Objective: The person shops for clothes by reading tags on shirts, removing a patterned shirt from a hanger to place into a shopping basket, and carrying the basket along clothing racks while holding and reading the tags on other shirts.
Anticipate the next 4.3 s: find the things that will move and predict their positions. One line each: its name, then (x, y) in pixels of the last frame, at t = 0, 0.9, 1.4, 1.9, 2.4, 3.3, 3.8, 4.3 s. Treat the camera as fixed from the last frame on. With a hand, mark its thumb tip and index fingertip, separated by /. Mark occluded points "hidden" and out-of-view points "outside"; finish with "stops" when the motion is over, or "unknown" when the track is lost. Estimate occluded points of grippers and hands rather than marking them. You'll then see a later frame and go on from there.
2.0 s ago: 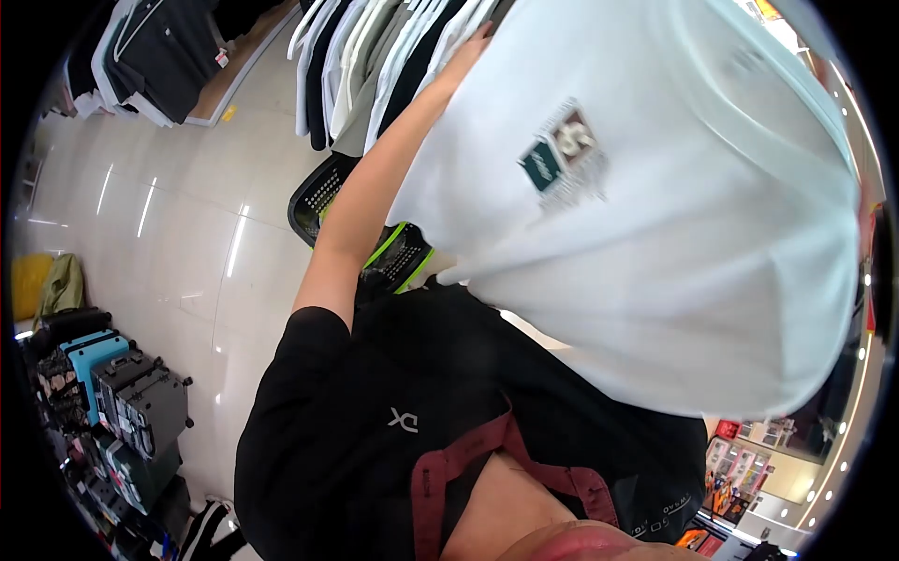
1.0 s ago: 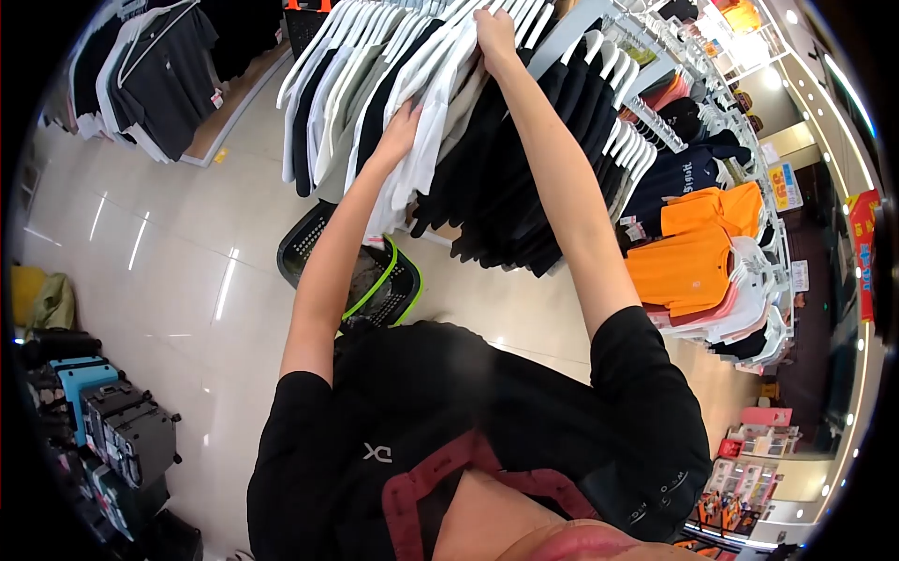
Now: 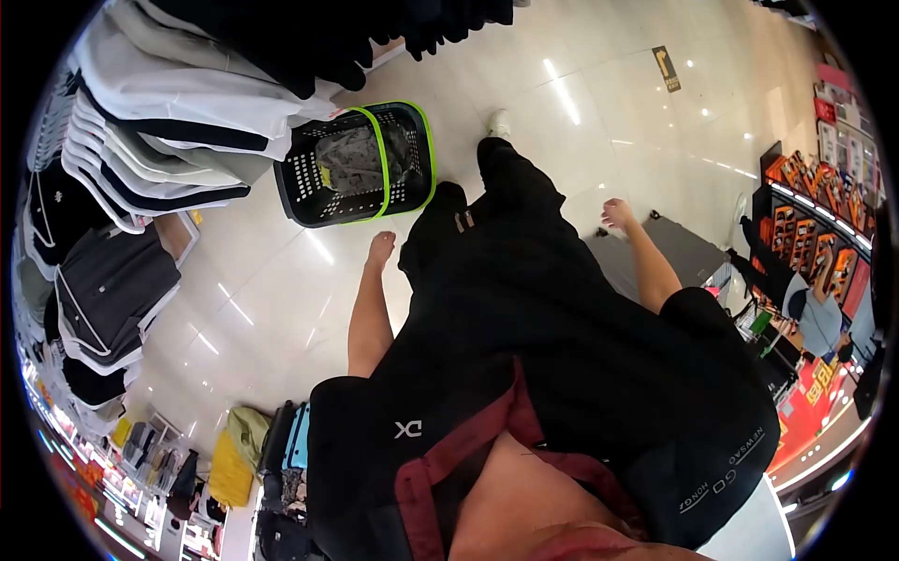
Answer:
black shopping basket with green handles: (355, 164) (355, 164) (422, 130) (505, 74) (534, 36) (538, 4) outside outside
left hand: (397, 233)/(398, 234) (407, 168)/(403, 175) (415, 140)/(418, 148) (520, 69)/(525, 78) (551, 33)/(556, 42) outside outside outside
right hand: (602, 206)/(600, 206) (580, 317)/(583, 318) (595, 240)/(591, 241) (636, 225)/(631, 223) (675, 173)/(669, 172) (677, 39)/(672, 39) outside (691, 11)/(687, 12)

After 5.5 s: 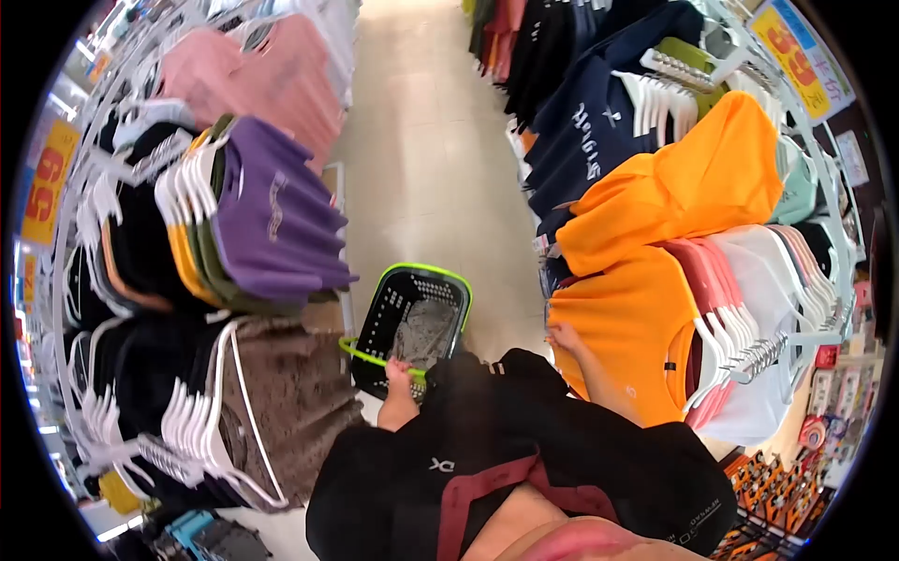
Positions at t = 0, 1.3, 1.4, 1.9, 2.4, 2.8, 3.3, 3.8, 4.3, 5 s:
black shopping basket with green handles: (412, 327) (426, 133) (423, 127) (405, 84) (399, 60) (398, 37) (404, 6) (397, 2) outside outside
left hand: (390, 355)/(393, 362) (411, 193)/(414, 196) (403, 189)/(405, 191) (377, 135)/(381, 132) (374, 109)/(375, 109) (379, 83)/(380, 81) (388, 47)/(391, 43) (384, 37)/(387, 35) (380, 32)/(381, 29) (380, 11)/(381, 9)
right hand: (550, 328)/(545, 328) (540, 183)/(538, 186) (545, 193)/(544, 196) (519, 136)/(523, 141) (495, 101)/(499, 107) (491, 71)/(494, 76) (484, 27)/(484, 30) (494, 41)/(495, 44) outside outside

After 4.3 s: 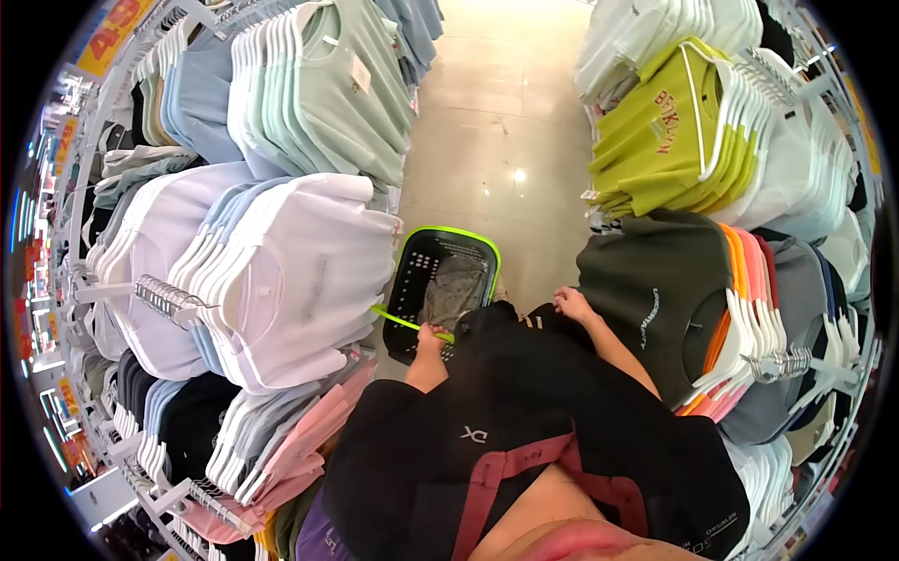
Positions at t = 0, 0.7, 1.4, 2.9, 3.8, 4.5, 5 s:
black shopping basket with green handles: (442, 290) (458, 228) (493, 146) (461, 105) (472, 111) stops
mint green T-shirt on a hanger: (358, 95) (358, 95) (358, 95) (358, 95) (358, 65) (373, 47) (396, 37)
left hand: (428, 323)/(429, 327) (436, 253)/(437, 258) (460, 159)/(462, 161) (415, 125)/(420, 127) (316, 52)/(309, 64) (307, 42)/(299, 53) (315, 11)/(304, 23)
right hand: (559, 296)/(555, 294) (563, 244)/(560, 244) (605, 179)/(604, 185) (545, 143)/(543, 146) (560, 159)/(559, 162) (445, 84)/(437, 89) outside

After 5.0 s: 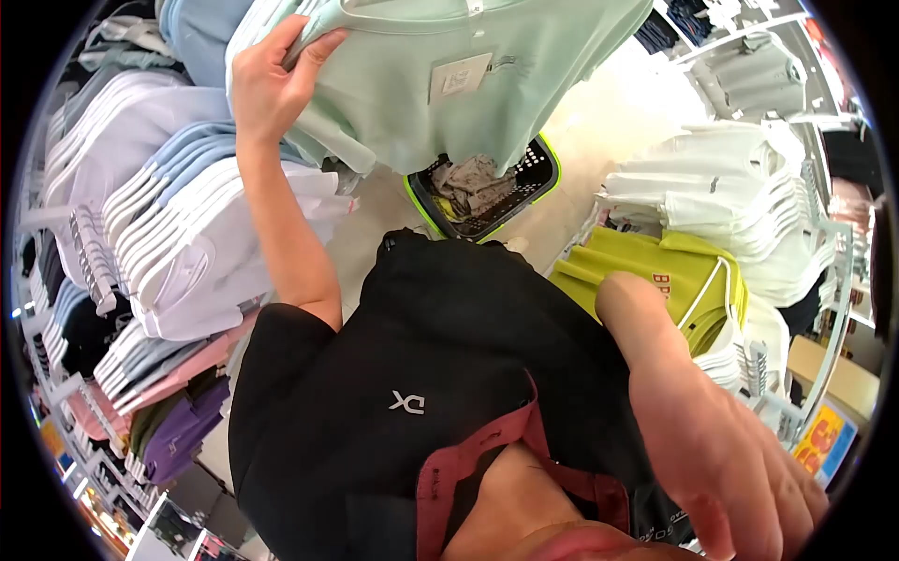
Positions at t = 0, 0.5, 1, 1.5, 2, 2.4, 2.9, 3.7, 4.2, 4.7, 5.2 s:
mint green T-shirt on a hanger: (457, 77) (488, 71) (465, 67) (498, 75) (530, 98) (554, 93) (566, 84) (564, 99) (559, 113) (545, 118) (548, 115)
left hand: (339, 32)/(316, 42) (372, 5)/(359, 5) (341, 10)/(316, 20) outside (479, 102)/(474, 62) (542, 133)/(549, 129) (538, 137)/(551, 133) (516, 121)/(532, 117) (495, 89)/(510, 84) (484, 44)/(482, 35) (517, 21)/outside

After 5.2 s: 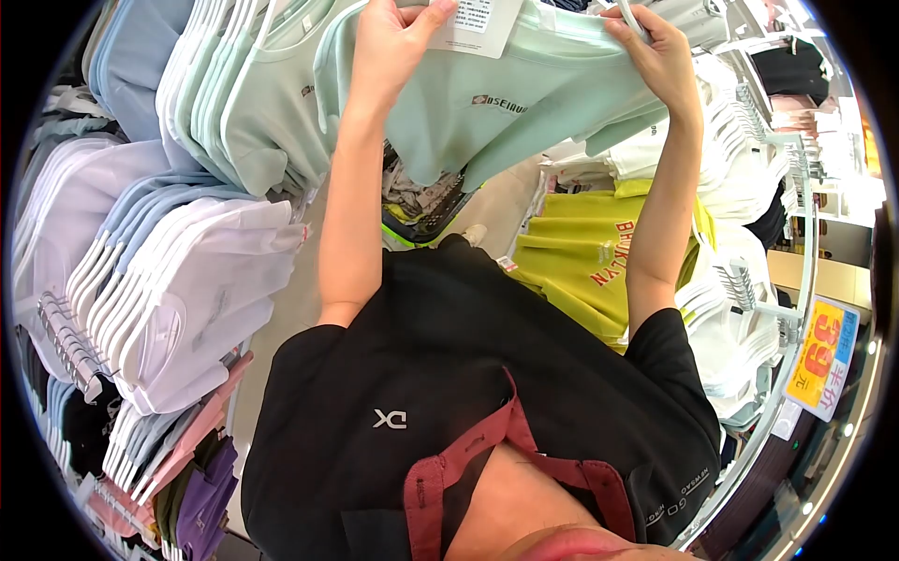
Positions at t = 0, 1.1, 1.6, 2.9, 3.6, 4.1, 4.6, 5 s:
mint green T-shirt on a hanger: (485, 91) (500, 115) (540, 119) (547, 115) (516, 133) (499, 112) (497, 125) (496, 116)
left hand: (447, 1)/outside (492, 23)/(483, 17) (530, 6)/outside outside (507, 42)/(498, 44) (486, 42)/(477, 44) (490, 55)/(485, 48) (488, 50)/(492, 50)
right hand: (612, 23)/(610, 20) (624, 87)/(628, 82) (686, 121)/(689, 107) (514, 197)/(509, 192) (596, 62)/(555, 74) (594, 50)/(539, 53) (598, 50)/(541, 58) (590, 48)/(537, 57)

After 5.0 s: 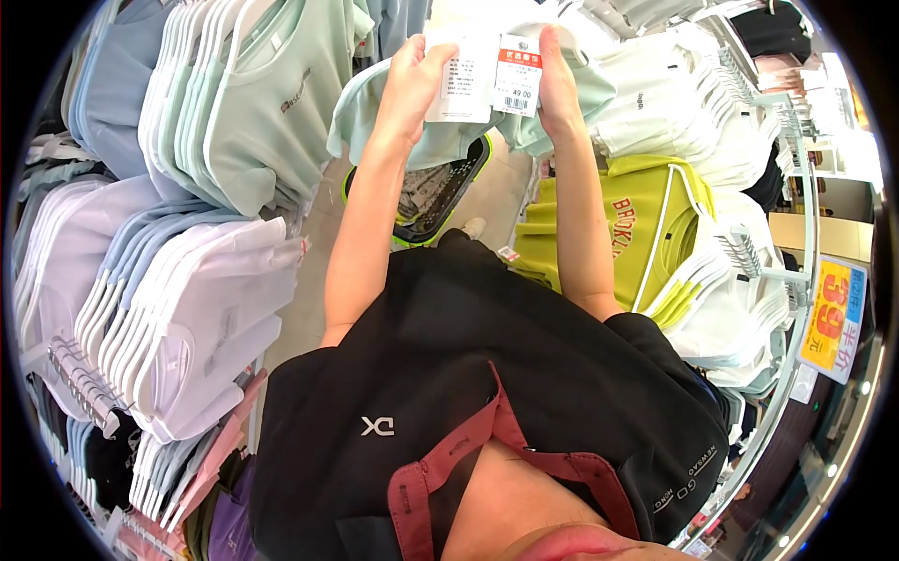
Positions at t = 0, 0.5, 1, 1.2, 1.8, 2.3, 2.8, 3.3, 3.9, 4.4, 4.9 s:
mint green T-shirt on a hanger: (471, 109) (471, 121) (476, 123) (480, 128) (492, 134) (498, 127) (495, 131) (465, 112) (312, 148) (158, 120) (148, 106)
left hand: (453, 45)/(458, 43) (447, 43)/(453, 49) (451, 53)/(458, 51) (453, 53)/(458, 53) (459, 49)/(466, 49) (459, 36)/(465, 30) (459, 41)/(464, 37) (406, 22)/(423, 38) (123, 112)/(142, 107) unknown
right hand: (556, 28)/(505, 44) (553, 30)/(501, 49) (552, 39)/(507, 54) (555, 42)/(508, 53) (572, 43)/(513, 57) (584, 40)/(519, 48) (576, 45)/(513, 55) (536, 62)/(500, 85) (428, 155)/(425, 164) (460, 231)/(469, 235) (481, 234)/(483, 241)

